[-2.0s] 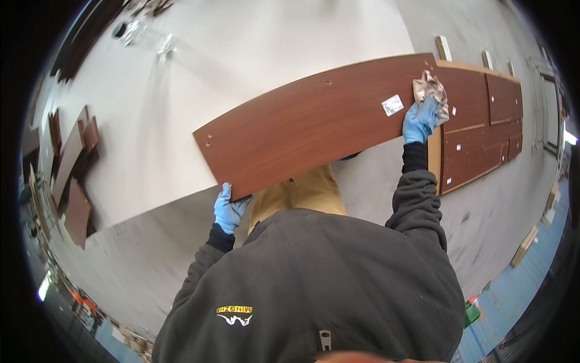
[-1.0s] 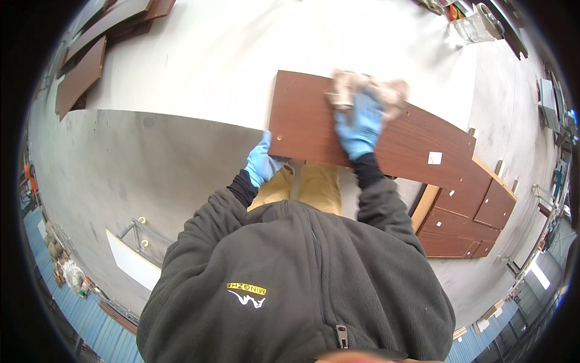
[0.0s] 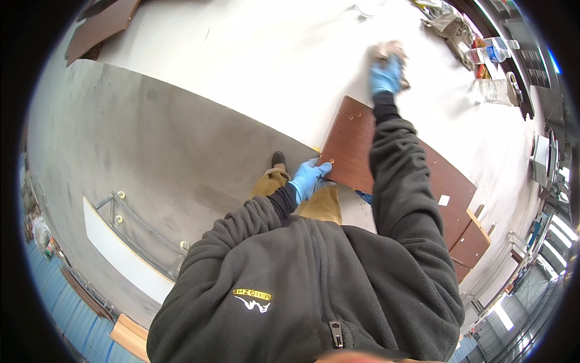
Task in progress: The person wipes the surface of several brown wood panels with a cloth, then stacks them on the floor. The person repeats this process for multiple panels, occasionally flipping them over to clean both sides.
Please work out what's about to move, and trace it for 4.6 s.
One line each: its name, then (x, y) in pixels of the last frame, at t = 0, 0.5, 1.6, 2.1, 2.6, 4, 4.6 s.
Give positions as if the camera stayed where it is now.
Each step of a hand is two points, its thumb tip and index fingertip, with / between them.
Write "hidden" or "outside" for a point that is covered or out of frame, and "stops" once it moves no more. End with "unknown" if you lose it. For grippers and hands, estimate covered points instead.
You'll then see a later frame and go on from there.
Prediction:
beige wiping cloth: (389, 62) (235, 75) (250, 53) (250, 53) (250, 53) hidden hidden
long brown wood panel with label: (403, 168) (396, 161) (403, 170) (399, 172) (412, 171) (403, 310) (381, 329)
left hand: (331, 163)/(330, 160) (330, 167)/(332, 163) (322, 166)/(325, 161) (318, 144)/(310, 155) (338, 144)/(326, 149) (422, 295)/(413, 288) (397, 311)/(392, 309)
right hand: (376, 54)/(388, 55) (264, 73)/(273, 45) (308, 90)/(317, 70) (433, 219)/(426, 210) (427, 210)/(416, 198) (393, 316)/(391, 311) (374, 336)/(371, 333)

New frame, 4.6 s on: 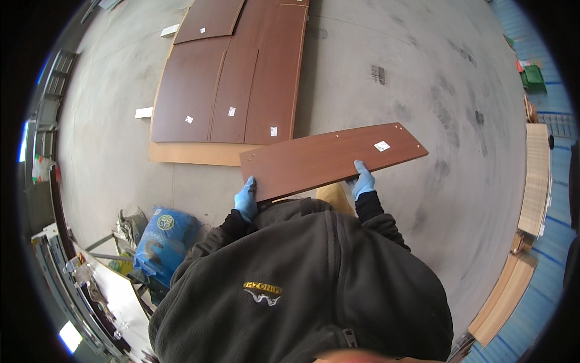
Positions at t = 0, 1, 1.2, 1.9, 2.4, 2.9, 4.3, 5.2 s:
long brown wood panel with label: (331, 159) (326, 11) (312, 7) (271, 4) (255, 18) (254, 21) (253, 21) (294, 2)
left hand: (251, 177)/(259, 181) (288, 51)/(295, 55) (287, 44)/(292, 48) (262, 32)/(266, 36) (247, 42)/(249, 46) (248, 47)/(252, 52) (252, 46)/(254, 51) (295, 40)/(298, 41)
right hand: (357, 161)/(359, 160) (338, 6)/(340, 9) (319, 2)/(322, 5) outside/(279, 0) (262, 11)/(261, 13) (263, 16)/(263, 18) (262, 14)/(262, 15) outside

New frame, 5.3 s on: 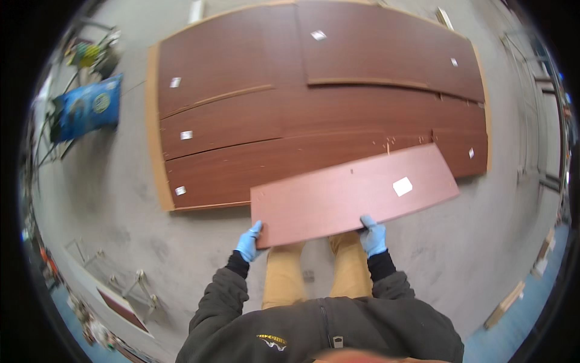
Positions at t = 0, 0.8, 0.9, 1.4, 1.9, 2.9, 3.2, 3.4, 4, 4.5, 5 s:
long brown wood panel with label: (353, 196) (193, 269) (166, 284) (111, 290) (76, 265) (41, 217) (38, 210) (34, 204) (29, 183) (29, 173) (34, 166)
left hand: (260, 221)/(268, 222) (203, 321)/(219, 322) (188, 329)/(204, 328) (136, 326)/(147, 325) (108, 314)/(112, 313) (54, 254)/(56, 254) (47, 243)/(49, 244) (40, 233)/(43, 235) (31, 207)/(33, 208) (30, 188)/(31, 190) (31, 183)/(33, 186)
right hand: (365, 215)/(366, 206) (218, 275)/(215, 269) (187, 284)/(187, 280) (116, 290)/(118, 289) (78, 266)/(80, 265) (41, 215)/(43, 217) (39, 209)/(41, 210) (35, 203)/(36, 205) (30, 184)/(31, 185) (30, 176)/(31, 176) unknown

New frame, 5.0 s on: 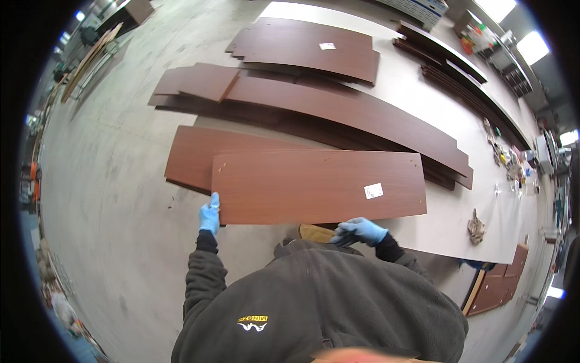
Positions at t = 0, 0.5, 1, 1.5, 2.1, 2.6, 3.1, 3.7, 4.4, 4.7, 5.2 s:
long brown wood panel with label: (321, 186) (323, 187) (311, 191) (269, 171) (295, 180) (252, 169) (227, 160) (236, 162) (236, 160) (232, 161) (222, 160)
left hand: (216, 193)/(217, 209) (214, 199)/(204, 214) (214, 190)/(217, 203) (182, 159)/(181, 172) (123, 179)/(117, 176) (200, 185)/(218, 187) (203, 176)/(214, 178) (201, 176)/(214, 180) (197, 176)/(209, 180) (191, 177)/(203, 179) (178, 173)/(190, 180)
right hand: (346, 219)/(340, 228) (418, 174)/(414, 178) (421, 180)/(419, 186) (392, 179)/(392, 188) (394, 178)/(395, 188) (329, 145)/(335, 128) (212, 134)/(219, 130) (212, 130)/(222, 126) (211, 131)/(221, 126) (210, 132)/(220, 129) (204, 135)/(215, 131)

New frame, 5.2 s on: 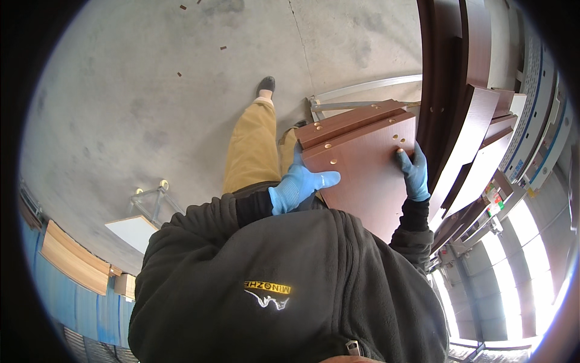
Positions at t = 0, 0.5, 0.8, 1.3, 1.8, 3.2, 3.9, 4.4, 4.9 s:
long brown wood panel with label: (367, 180) (369, 179) (367, 180) (372, 177) (370, 174) (361, 206) stops
left hand: (338, 176)/(318, 145) (336, 178)/(316, 149) (336, 176)/(315, 149) (343, 171)/(328, 148) (349, 168)/(327, 148) (331, 125)/(322, 112) unknown
right hand: (395, 149)/(398, 141) (396, 149)/(398, 141) (396, 149)/(398, 140) (402, 146)/(404, 138) (406, 145)/(408, 134) (425, 165)/(438, 179) (408, 148)/(411, 172) (474, 106)/(467, 137) (513, 112)/(515, 140)

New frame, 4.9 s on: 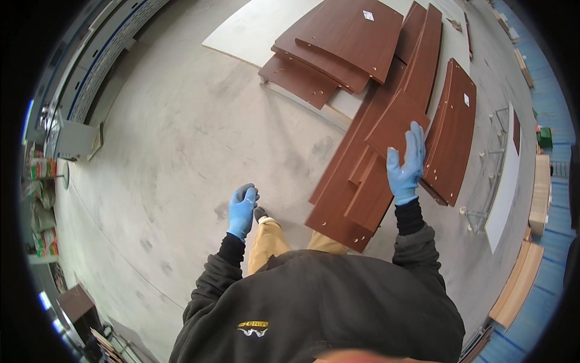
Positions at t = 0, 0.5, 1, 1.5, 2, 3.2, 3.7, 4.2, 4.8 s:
stacked pair of wide brown wood panels: (349, 34) (349, 34) (353, 36) (353, 32) (350, 38) (318, 14) (292, 11) (287, 12) (282, 24)
left hand: (250, 190)/(251, 186) (223, 125)/(228, 124) (206, 70)/(210, 74) (275, 24)/(276, 32) (315, 22)/(304, 39) outside/(281, 7) outside/(259, 0) outside/(253, 8) (249, 1)/(246, 15)
right hand: (389, 147)/(407, 131) (358, 109)/(375, 100) (375, 66)/(394, 71) (374, 70)/(391, 83) (372, 69)/(377, 86) (333, 37)/(326, 45) (305, 23)/(304, 40) (295, 18)/(303, 38) (320, 60)/(327, 71)

